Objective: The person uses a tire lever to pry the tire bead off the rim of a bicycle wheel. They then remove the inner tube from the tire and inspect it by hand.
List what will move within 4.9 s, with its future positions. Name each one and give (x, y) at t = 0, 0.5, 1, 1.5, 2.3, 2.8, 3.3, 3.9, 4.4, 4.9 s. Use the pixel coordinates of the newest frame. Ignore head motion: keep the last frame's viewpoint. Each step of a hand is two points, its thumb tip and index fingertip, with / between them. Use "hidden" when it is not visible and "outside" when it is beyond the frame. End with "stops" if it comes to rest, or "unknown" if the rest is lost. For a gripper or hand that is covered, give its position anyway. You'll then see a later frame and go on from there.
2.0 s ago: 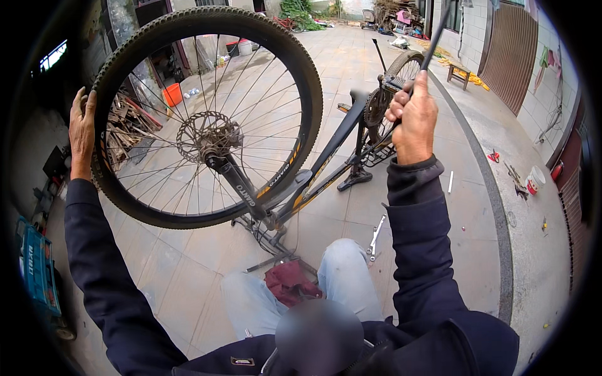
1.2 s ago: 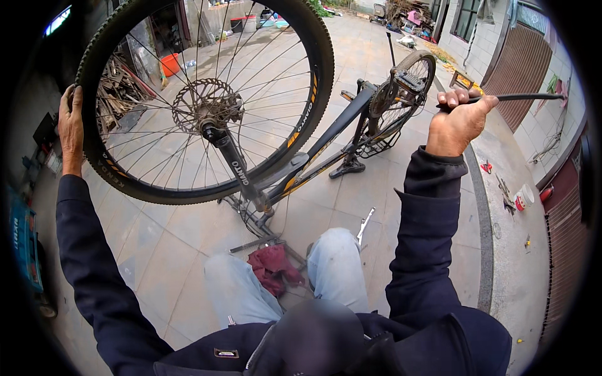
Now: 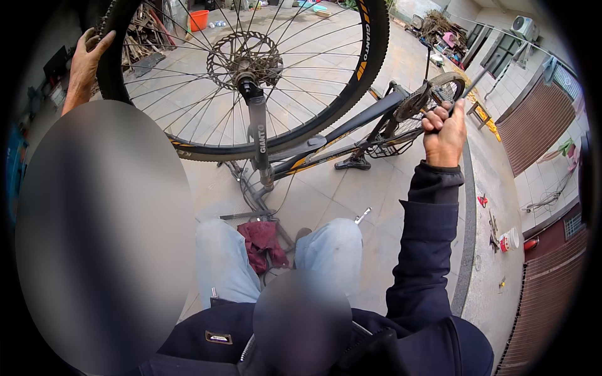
flat metal tire lever: (473, 85) (397, 77) (379, 79) (469, 118) (381, 90) (370, 93) (389, 124) outside outside outside
bicycle front wheel with knobby tire: (243, 55) (244, 54) (246, 54) (245, 71) (248, 79) (239, 88) (244, 62) (242, 49) (238, 50) (232, 51)
left hand: (112, 31)/(97, 29) (123, 56)/(110, 60) (125, 70)/(117, 73) (132, 99)/(128, 97) (132, 107)/(129, 102) (142, 126)/(139, 125) (97, 89)/(100, 85) (109, 23)/(114, 23) outside outside
right hand: (465, 101)/(449, 108) (404, 89)/(391, 105) (392, 94)/(376, 106) (448, 105)/(427, 109) (379, 101)/(369, 115) (375, 105)/(363, 119) (385, 139)/(371, 154) (315, 48)/(325, 81) unknown

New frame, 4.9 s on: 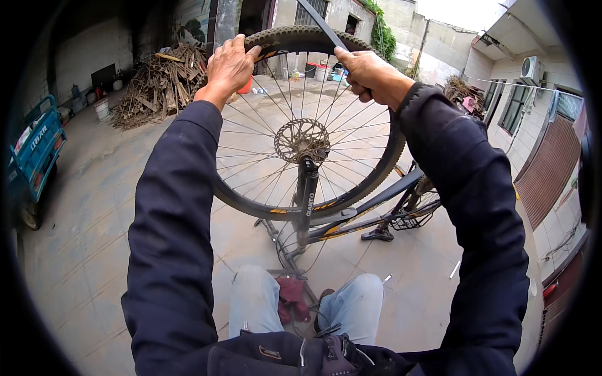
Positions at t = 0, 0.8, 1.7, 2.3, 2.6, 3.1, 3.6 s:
flat metal tire lever: (329, 32) (461, 15) (422, 51) (373, 63) (477, 38) (412, 58) (482, 33)
left hand: (260, 47)/(243, 37) (282, 60)/(265, 29) (248, 45)/(244, 38) (272, 29)/(263, 37) (257, 35)/(251, 42) (262, 29)/(260, 32) (251, 32)/(242, 48)
right hand: (332, 49)/(343, 70) (464, 5)/(462, 22) (429, 54)/(413, 69) (371, 73)/(369, 93) (494, 24)/(480, 28) (413, 65)/(407, 86) (504, 7)/(482, 18)

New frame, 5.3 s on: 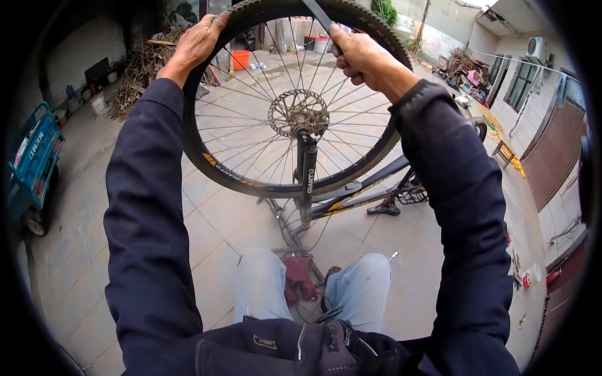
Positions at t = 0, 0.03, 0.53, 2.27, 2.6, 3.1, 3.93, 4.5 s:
flat metal tire lever: (322, 17) (335, 25) (404, 166) (407, 85) (397, 105) (402, 136) (410, 113) (375, 192)
bicycle front wheel with knobby tire: (297, 106) (302, 107) (307, 112) hidden hidden hidden (315, 104) (307, 101)
left hand: (224, 16)/(219, 22) (223, 18)/(217, 20) (219, 45)/(193, 24) unknown
right hand: (329, 29)/(337, 54) (335, 29)/(341, 55) (401, 185)/(393, 205) (406, 104)/(387, 115) (390, 125)/(374, 142) (392, 162)/(391, 167) (406, 133)/(397, 152) (369, 216)/(364, 228)

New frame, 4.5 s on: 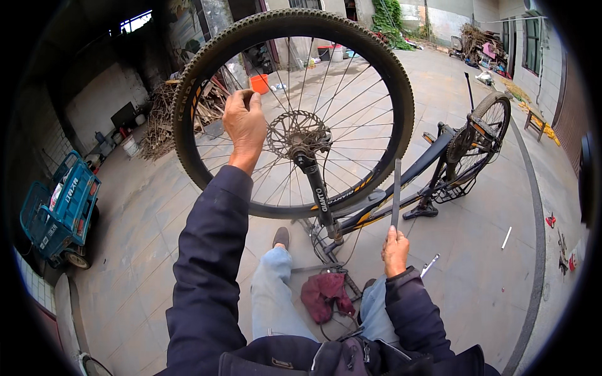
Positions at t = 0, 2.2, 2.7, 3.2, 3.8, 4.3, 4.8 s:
flat metal tire lever: (396, 199) (398, 232) (420, 275) (430, 298) (422, 325) (430, 317) hidden
bicycle front wheel with knobby tire: (296, 124) hidden hidden hidden (266, 179) stops
right hand: (392, 226)/(388, 239) (390, 226)/(386, 240) (385, 225)/(380, 233) (422, 309)/(424, 316) (409, 339)/(413, 341) (414, 313)/(419, 314) (419, 303)/(421, 303)

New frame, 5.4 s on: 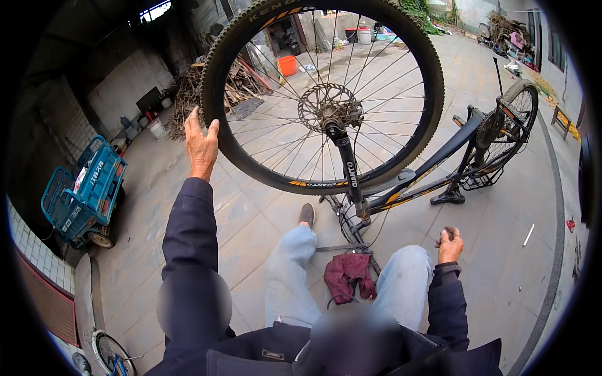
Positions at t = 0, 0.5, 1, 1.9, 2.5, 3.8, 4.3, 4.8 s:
bicycle front wheel with knobby tire: (327, 102) (323, 102) (337, 113) (347, 104) (345, 101) (350, 104) stops
left hand: (214, 121)/(195, 108) (203, 119)/(200, 118) (227, 173)/(246, 168) (247, 183)/(261, 173) (253, 183)/(269, 172) (257, 181)/(271, 174) (265, 178)/(266, 174) (266, 177)/(265, 174)
right hand: (443, 232)/(444, 228) (416, 219)/(416, 216) (342, 195)/(341, 193) (292, 182)/(291, 179) (279, 171)/(278, 169) (279, 170)/(279, 168) (273, 170)/(273, 168) (273, 169)/(274, 167)

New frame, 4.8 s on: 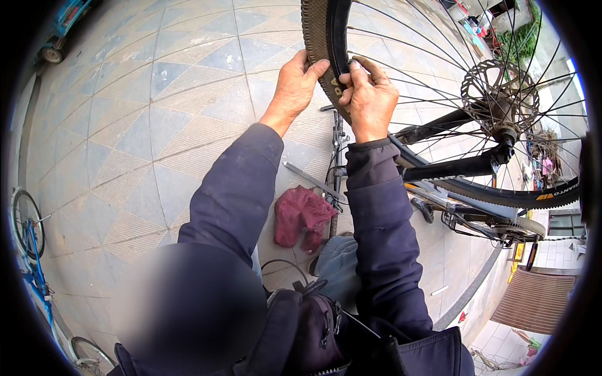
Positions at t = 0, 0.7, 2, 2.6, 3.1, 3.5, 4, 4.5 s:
left hand: (327, 62)/(324, 55) (327, 63)/(324, 57) (326, 65)/(324, 60) (328, 66)/(326, 61) (326, 61)/(330, 63) stops
right hand: (355, 64)/(352, 60) (358, 65)/(353, 64) (356, 66)/(351, 64) (354, 66)/(354, 66) (354, 67)/(352, 64) (354, 68)/(357, 75) stops

